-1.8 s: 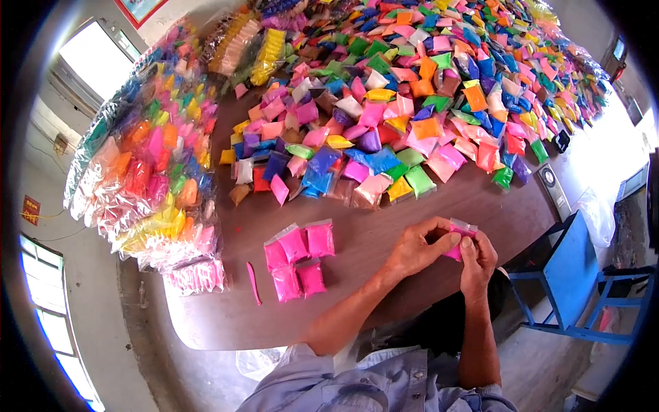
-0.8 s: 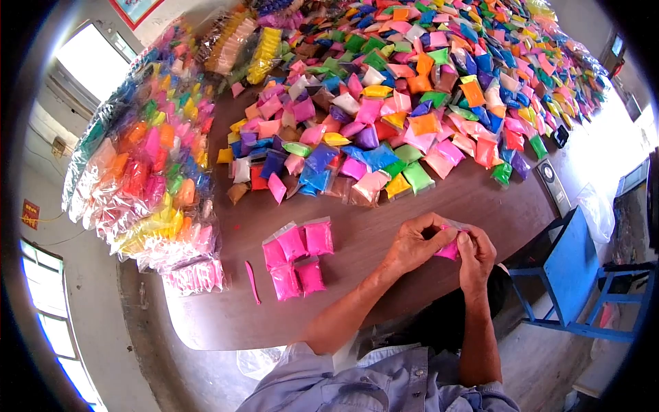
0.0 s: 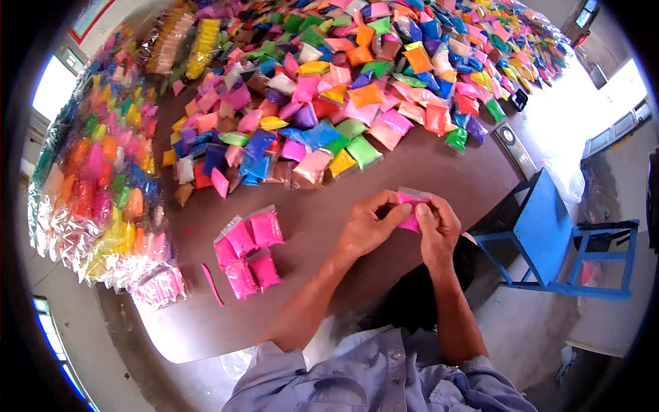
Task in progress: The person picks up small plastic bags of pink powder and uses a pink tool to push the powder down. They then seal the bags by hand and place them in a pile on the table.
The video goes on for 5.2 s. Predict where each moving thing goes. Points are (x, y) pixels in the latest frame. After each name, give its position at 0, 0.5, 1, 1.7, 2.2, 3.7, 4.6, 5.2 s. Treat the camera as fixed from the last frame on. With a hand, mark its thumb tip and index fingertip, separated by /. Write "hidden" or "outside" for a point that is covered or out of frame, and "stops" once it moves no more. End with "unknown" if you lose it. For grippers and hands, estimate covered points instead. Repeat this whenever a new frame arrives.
small plastic bag of pink powder: (411, 210) (414, 203) (416, 197) (413, 194) (410, 198) (406, 214) (403, 221) (406, 214)

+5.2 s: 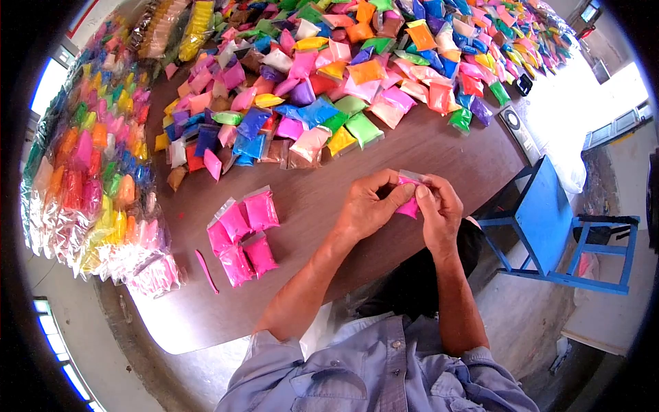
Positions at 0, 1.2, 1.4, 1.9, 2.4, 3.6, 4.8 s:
small plastic bag of pink powder: (409, 196) (415, 183) (417, 184) (412, 191) (408, 195) (408, 195) (409, 186)

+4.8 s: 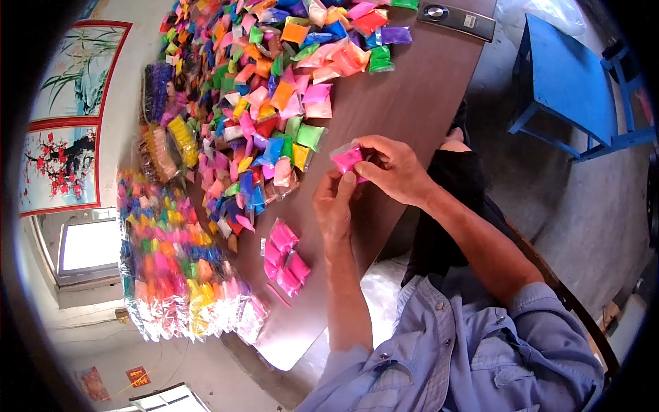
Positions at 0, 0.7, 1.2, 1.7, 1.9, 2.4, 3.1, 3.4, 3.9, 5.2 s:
small plastic bag of pink powder: (349, 161) (350, 169) (352, 175) (355, 176) (356, 177) (359, 179) (356, 188) (353, 186) (351, 189) (357, 193)
pink plastic sculpting tool: (278, 295) (278, 295) (278, 295) (278, 295) (278, 295) (278, 295) (278, 295) (278, 295) (277, 292) (349, 202)
left hand: (348, 172)/(350, 168) (345, 173)/(344, 167) (341, 174)/(343, 169) (343, 175)/(345, 166) (343, 177)/(343, 168) (347, 174)/(348, 171) (283, 257)/(284, 253) (268, 296)/(267, 297) (277, 298)/(278, 301) (349, 207)/(346, 203)
right hand: (359, 165)/(354, 147) (358, 173)/(354, 153) (357, 173)/(355, 155) (358, 175)/(355, 160) (358, 176)/(355, 163) (358, 170)/(355, 163) (354, 180)/(351, 171) (352, 176)/(347, 159) (351, 178)/(346, 167) (379, 205)/(367, 201)

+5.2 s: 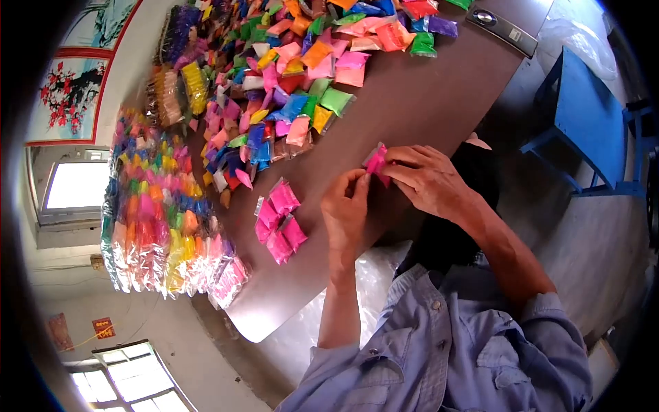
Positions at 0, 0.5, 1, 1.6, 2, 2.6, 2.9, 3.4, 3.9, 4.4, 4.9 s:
pink plastic sculpting tool: (366, 173) (364, 164) (371, 146) (364, 154) (362, 164) (356, 162) (360, 161) (373, 162) (381, 158) (374, 143) (364, 153)
left hand: (365, 179)/(362, 173) (359, 167)/(356, 164) (369, 145)/(366, 144) (360, 155)/(357, 153) (357, 168)/(354, 168) (349, 165)/(346, 163) (355, 167)/(352, 165) (370, 164)/(365, 164) (377, 161)/(374, 160) (369, 149)/(364, 149) (359, 157)/(355, 160)
right hand: (398, 181)/(388, 174) (395, 180)/(389, 173) (395, 180)/(389, 174) (395, 180)/(390, 175) (395, 181)/(387, 174) (392, 173)/(388, 156) (402, 166)/(400, 153) (393, 171)/(394, 159) (393, 170)/(393, 159) (396, 170)/(397, 162) (396, 169)/(398, 164)

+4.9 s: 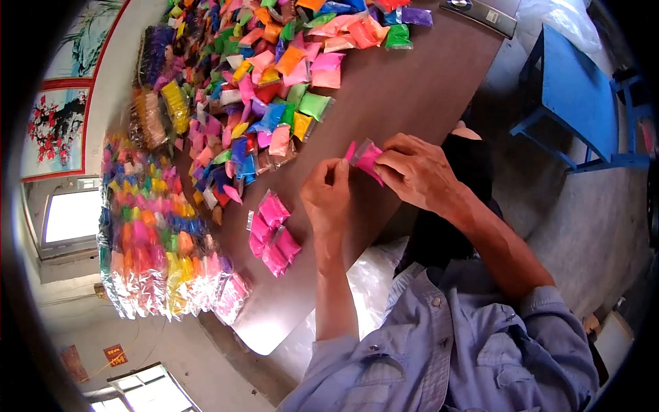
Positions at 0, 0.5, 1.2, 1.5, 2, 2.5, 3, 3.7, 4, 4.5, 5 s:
pink plastic sculpting tool: (348, 157) (349, 159) (348, 159) (362, 174) (355, 169) (350, 157) (354, 156) (352, 151) (363, 164) (360, 160) (353, 147)
left hand: (342, 161)/(340, 165) (345, 165)/(342, 169) (344, 164)/(341, 166) (357, 179)/(355, 182) (352, 174)/(347, 176) (346, 161)/(342, 163) (349, 160)/(344, 161) (346, 158)/(343, 158) (358, 170)/(353, 169) (357, 165)/(353, 165) (349, 152)/(345, 153)

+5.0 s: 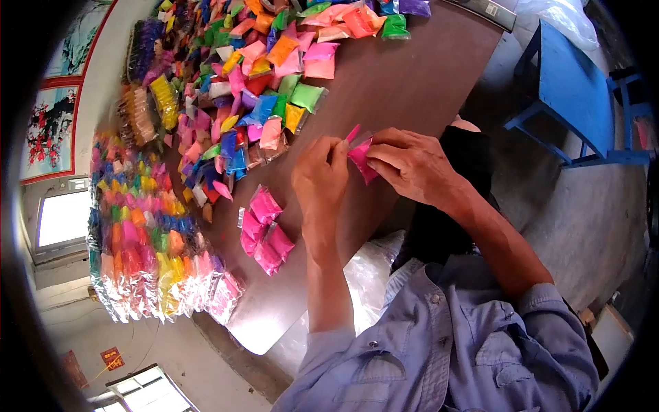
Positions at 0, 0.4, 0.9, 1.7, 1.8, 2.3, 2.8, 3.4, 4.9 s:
small plastic bag of pink powder: (364, 160) (362, 160) (360, 160) (360, 159) (360, 158) (357, 154) stops
pink plastic sculpting tool: (348, 139) (345, 150) (349, 157) (343, 148) (342, 152) (342, 159) (337, 162) (334, 156) (326, 165)
left hand: (344, 144)/(339, 145) (340, 157)/(336, 159) (346, 163)/(341, 164) (339, 154)/(335, 158) (338, 159)/(334, 162) (337, 165)/(333, 168) (335, 170)/(332, 173) (331, 163)/(328, 167) (324, 175)/(321, 176)

